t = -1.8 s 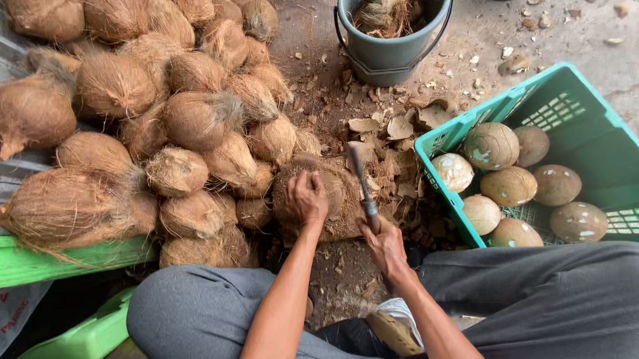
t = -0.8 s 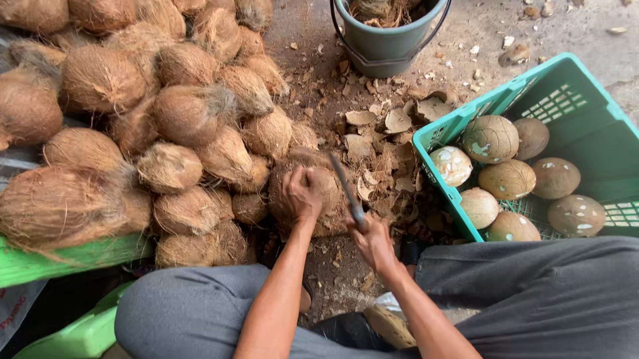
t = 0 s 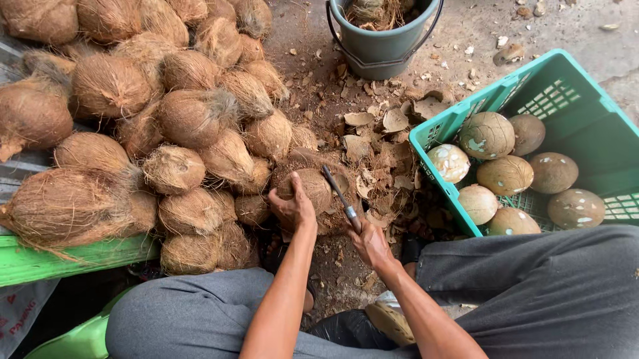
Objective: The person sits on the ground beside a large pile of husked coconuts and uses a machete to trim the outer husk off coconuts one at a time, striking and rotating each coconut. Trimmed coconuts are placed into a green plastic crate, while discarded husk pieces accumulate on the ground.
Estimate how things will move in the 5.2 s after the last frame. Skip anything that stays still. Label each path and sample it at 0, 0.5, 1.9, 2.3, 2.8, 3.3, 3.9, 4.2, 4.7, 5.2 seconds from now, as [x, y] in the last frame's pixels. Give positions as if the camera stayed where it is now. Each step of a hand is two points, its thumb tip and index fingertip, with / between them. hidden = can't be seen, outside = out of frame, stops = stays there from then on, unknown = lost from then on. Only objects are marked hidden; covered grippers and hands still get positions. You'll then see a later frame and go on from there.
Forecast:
machete with dark blade: [347, 207] [344, 210] [376, 191] [372, 194] [348, 197] [371, 174] [350, 207] [357, 200] [348, 200] [371, 189]
left hand: [293, 172]/[275, 188] [283, 169]/[278, 184] [297, 159]/[300, 176] [295, 159]/[301, 172] [296, 160]/[302, 172] [295, 156]/[300, 167] [297, 159]/[302, 173] [298, 161]/[302, 175] [302, 159]/[304, 172] [297, 162]/[302, 176]
right hand: [347, 226]/[350, 232] [343, 230]/[348, 237] [352, 219]/[358, 232] [351, 217]/[353, 230] [347, 219]/[350, 228] [361, 201]/[372, 214] [345, 225]/[353, 236] [346, 217]/[356, 234] [349, 222]/[358, 235] [357, 214]/[356, 224]

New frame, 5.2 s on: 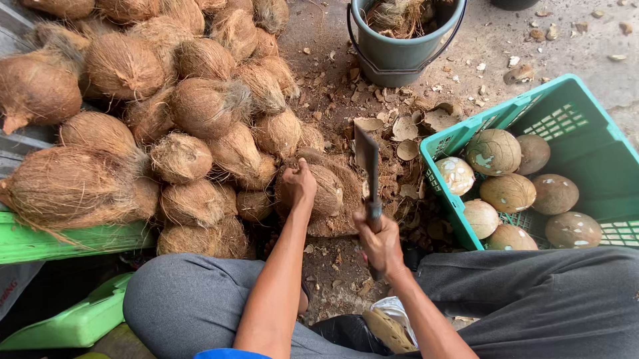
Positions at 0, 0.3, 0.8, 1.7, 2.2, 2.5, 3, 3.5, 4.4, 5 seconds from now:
machete with dark blade: [373, 195] [363, 206] [361, 205] [357, 202] [360, 194] [365, 193] [351, 202] [360, 197] [368, 198] [350, 203]
left hand: [300, 162]/[303, 176] [304, 162]/[303, 176] [307, 162]/[306, 172] [300, 156]/[301, 166] [322, 181]/[292, 170] [307, 163]/[301, 173] [302, 158]/[303, 167] [304, 160]/[304, 172] [303, 172]/[304, 178] [301, 169]/[304, 178]
right hand: [358, 220]/[355, 229] [353, 227]/[360, 241] [354, 230]/[362, 239] [350, 226]/[356, 224] [356, 225]/[361, 221] [353, 218]/[360, 222] [348, 226]/[350, 236] [349, 224]/[354, 231] [352, 223]/[349, 225] [342, 227]/[347, 238]

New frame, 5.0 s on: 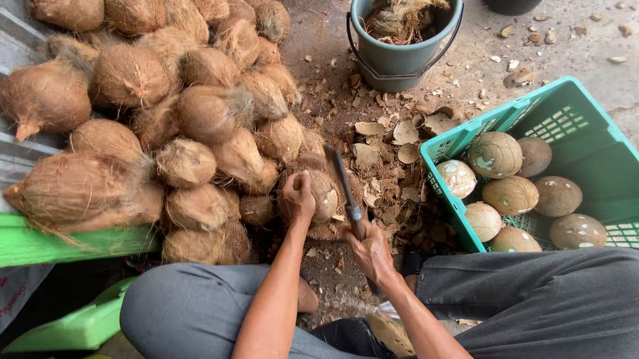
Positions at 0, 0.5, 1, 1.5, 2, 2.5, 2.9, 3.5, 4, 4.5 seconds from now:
machete with dark blade: [352, 205] [361, 196] [365, 200] [370, 197] [351, 212] [369, 195] [367, 197] [359, 202] [357, 206] [358, 211]
left hand: [304, 173]/[307, 181] [310, 176]/[310, 180] [309, 169]/[295, 170] [304, 174]/[301, 177] [305, 174]/[305, 181] [315, 174]/[299, 166] [310, 169]/[299, 170] [311, 167]/[306, 169] [307, 179]/[299, 179] [302, 175]/[293, 179]
right hand: [345, 230]/[350, 241] [351, 224]/[357, 236] [358, 225]/[363, 237] [354, 227]/[355, 235] [348, 227]/[351, 240] [358, 223]/[363, 234] [353, 223]/[355, 229] [352, 226]/[354, 238] [349, 232]/[357, 240] [356, 239]/[363, 243]

